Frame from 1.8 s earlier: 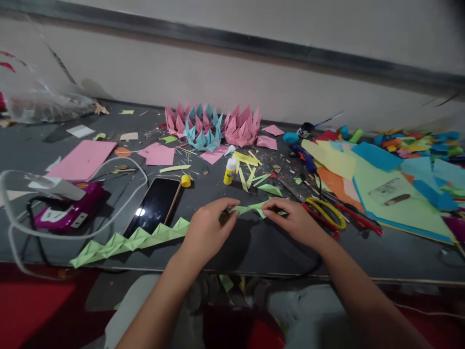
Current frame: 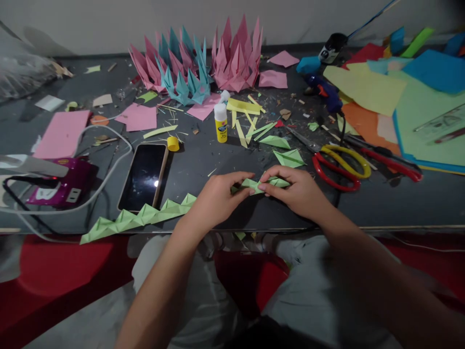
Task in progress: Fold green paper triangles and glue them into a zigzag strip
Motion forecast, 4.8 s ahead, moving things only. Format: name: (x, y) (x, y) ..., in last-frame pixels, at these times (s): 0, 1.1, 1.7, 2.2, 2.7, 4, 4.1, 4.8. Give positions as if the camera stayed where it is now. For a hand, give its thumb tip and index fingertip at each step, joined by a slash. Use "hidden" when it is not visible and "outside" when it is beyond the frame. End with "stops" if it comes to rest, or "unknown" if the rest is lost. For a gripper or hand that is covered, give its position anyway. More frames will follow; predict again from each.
green paper zigzag strip: (170, 209) (170, 210) (170, 210) (150, 253) (170, 242) (174, 179) (175, 181) (169, 180)
folded green paper triangle: (275, 182) (275, 182) (275, 182) (271, 192) (270, 185) (260, 181) (260, 184) (257, 185)
yellow glue stick: (221, 123) (221, 123) (221, 123) (221, 123) (221, 123) (221, 123) (221, 123) (229, 133)
left hand: (253, 189)/(256, 178) (254, 189)/(255, 180) (253, 188)/(254, 180) (254, 201)/(252, 203) (250, 189)/(254, 187) (251, 186)/(257, 172) (251, 187)/(253, 186) (253, 197)/(250, 195)
right hand: (260, 185)/(261, 184) (260, 185)/(262, 183) (260, 185)/(262, 183) (257, 195)/(261, 189) (263, 186)/(257, 181) (293, 166)/(285, 166) (289, 161)/(280, 161) (235, 139)/(230, 125)

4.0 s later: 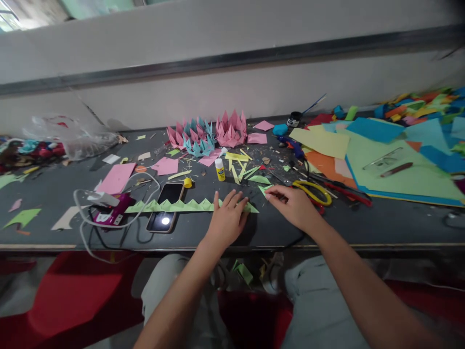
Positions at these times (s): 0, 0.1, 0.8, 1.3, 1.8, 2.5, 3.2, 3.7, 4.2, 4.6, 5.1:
green paper zigzag strip: (190, 206) (191, 207) (186, 208) (188, 209) (185, 209) (187, 209) (187, 210) (186, 212) (178, 226) (177, 229) (178, 230)
folded green paper triangle: (250, 207) (250, 210) (248, 210) (251, 208) (250, 207) (251, 207) (252, 208) (254, 208) (249, 212) (244, 216) (246, 217)
yellow glue stick: (220, 170) (220, 170) (225, 176) (261, 195) (254, 197) (266, 193) (276, 182) (273, 180) (283, 200) (262, 209) (259, 223)
left hand: (243, 211)/(248, 201) (243, 212)/(246, 212) (245, 219)/(244, 219) (250, 220)/(250, 211) (247, 220)/(251, 211) (245, 220)/(251, 211) (246, 210)/(245, 204) (247, 211)/(247, 202) (243, 214)/(244, 217) (248, 227)/(247, 227) (248, 230)/(248, 232)
right hand: (267, 196)/(264, 196) (264, 192)/(260, 192) (230, 179)/(228, 170) (256, 202)/(259, 202) (250, 204)/(260, 204) (258, 198)/(264, 198) (275, 174)/(274, 184) (269, 182)/(273, 182) (281, 195)/(281, 198) (258, 207)/(264, 209) (258, 228)/(257, 226)

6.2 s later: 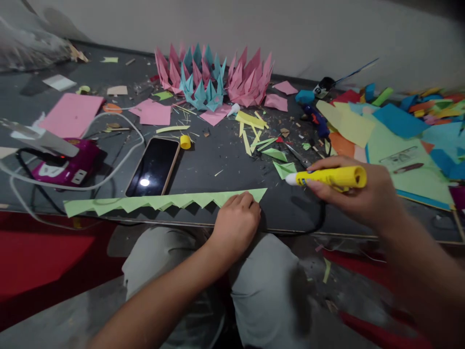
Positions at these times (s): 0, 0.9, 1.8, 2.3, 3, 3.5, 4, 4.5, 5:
green paper zigzag strip: (169, 202) (169, 200) (169, 197) (169, 197) (178, 192) (180, 189) (188, 190) (194, 191) (196, 190)
folded green paper triangle: (256, 195) (253, 192) (254, 192) (254, 192) (259, 189) (256, 178) (264, 182) (267, 180) (267, 179)
folded green paper triangle: (284, 170) (284, 170) (284, 170) (286, 166) (284, 168) (279, 178) (282, 180) (285, 177) (286, 175)
yellow glue stick: (327, 177) (276, 178) (228, 142) stops
left hand: (258, 210)/(255, 212) (251, 204)/(253, 206) (232, 151)/(226, 147) (229, 151)/(224, 148) (248, 190)/(249, 191) (248, 179)/(249, 174) (257, 183)/(259, 179) stops
right hand: (307, 182)/(308, 173) (262, 180)/(268, 182) (292, 169)/(296, 159) (296, 166)/(294, 167) (289, 179)/(283, 174) (280, 186)/(280, 186) (281, 182)/(280, 184) (283, 179)/(282, 180) (285, 177)/(283, 179)

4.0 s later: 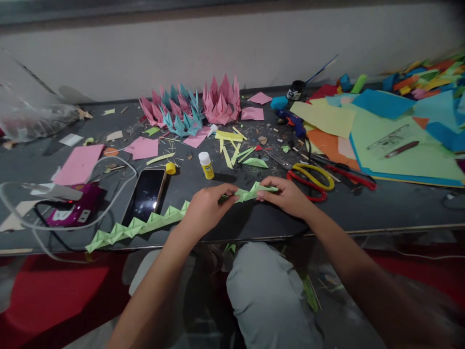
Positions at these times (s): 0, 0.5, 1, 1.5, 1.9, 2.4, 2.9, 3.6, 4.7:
folded green paper triangle: (259, 190) (260, 188) (260, 186) (261, 186) (261, 191) (261, 198) (257, 195) (248, 195) (250, 194)
left hand: (235, 197)/(238, 192) (237, 196)/(240, 191) (237, 196)/(240, 192) (245, 196)/(236, 204) (248, 200)/(246, 204) (244, 203)/(244, 206) (243, 202)/(242, 207) (241, 200)/(242, 200) (244, 200)/(246, 201)
right hand: (257, 193)/(259, 194) (257, 190)/(260, 190) (257, 189)/(259, 189) (257, 189)/(254, 182) (254, 200)/(251, 188) (253, 202)/(250, 205) (251, 199)/(247, 195) (250, 195)/(247, 195) (260, 198)/(250, 200)

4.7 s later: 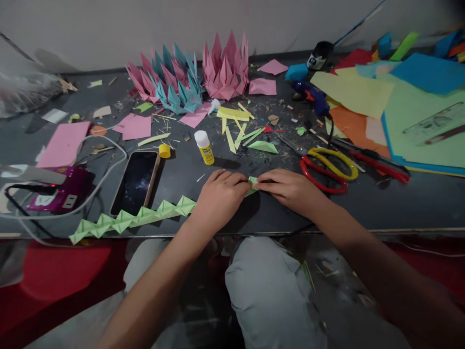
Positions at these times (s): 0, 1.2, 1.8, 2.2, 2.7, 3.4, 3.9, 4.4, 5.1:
green paper zigzag strip: (167, 210) (169, 208) (168, 208) (166, 209) (160, 209) (159, 210) (158, 211) (159, 211) (150, 210)
folded green paper triangle: (254, 183) (256, 182) (256, 183) (255, 183) (252, 180) (254, 183) (254, 184) (253, 185) (264, 192)
left hand: (246, 190)/(248, 190) (248, 189)/(250, 189) (246, 191)/(250, 188) (249, 194)/(252, 191) (245, 192)/(251, 186) (246, 196)/(251, 185) (258, 218)/(257, 218) (224, 204)/(221, 196) (224, 192)/(224, 196)
right hand: (265, 188)/(253, 190) (266, 185)/(255, 190) (264, 185)/(255, 189) (264, 186)/(256, 189) (262, 184)/(253, 188) (270, 177)/(256, 182) (269, 170)/(281, 181) (261, 183)/(258, 185) (263, 192)/(255, 170)

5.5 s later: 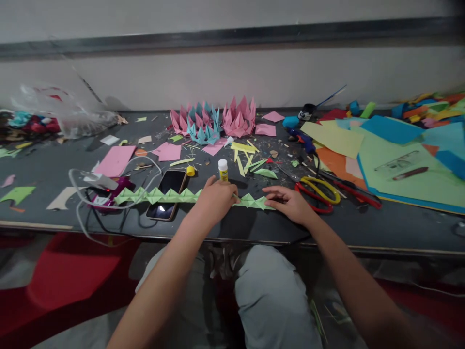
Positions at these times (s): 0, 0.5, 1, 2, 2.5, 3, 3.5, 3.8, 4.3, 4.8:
green paper zigzag strip: (187, 197) (193, 192) (203, 183) (202, 181) (204, 183) (203, 179) (207, 179) stops
folded green paper triangle: (264, 203) (259, 198) (269, 195) (246, 206) (256, 200) (258, 201) stops
yellow glue stick: (223, 171) (223, 171) (223, 171) (223, 171) (223, 171) (213, 161) (270, 154) (282, 180) (263, 201) (283, 192)
left hand: (236, 197)/(234, 198) (253, 206)/(254, 190) (216, 188)/(228, 175) (173, 173)/(165, 151) (248, 203)/(252, 199) (249, 203)/(250, 199) (251, 203)/(252, 203) (253, 205)/(255, 205) stops
right hand: (265, 202)/(260, 193) (263, 199)/(260, 191) (270, 192)/(267, 188) (248, 204)/(243, 200) (258, 192)/(254, 188) (212, 168)/(212, 154) (278, 146)/(264, 145) (296, 167)/(274, 176) (257, 200)/(266, 196) (287, 189)/(280, 188)

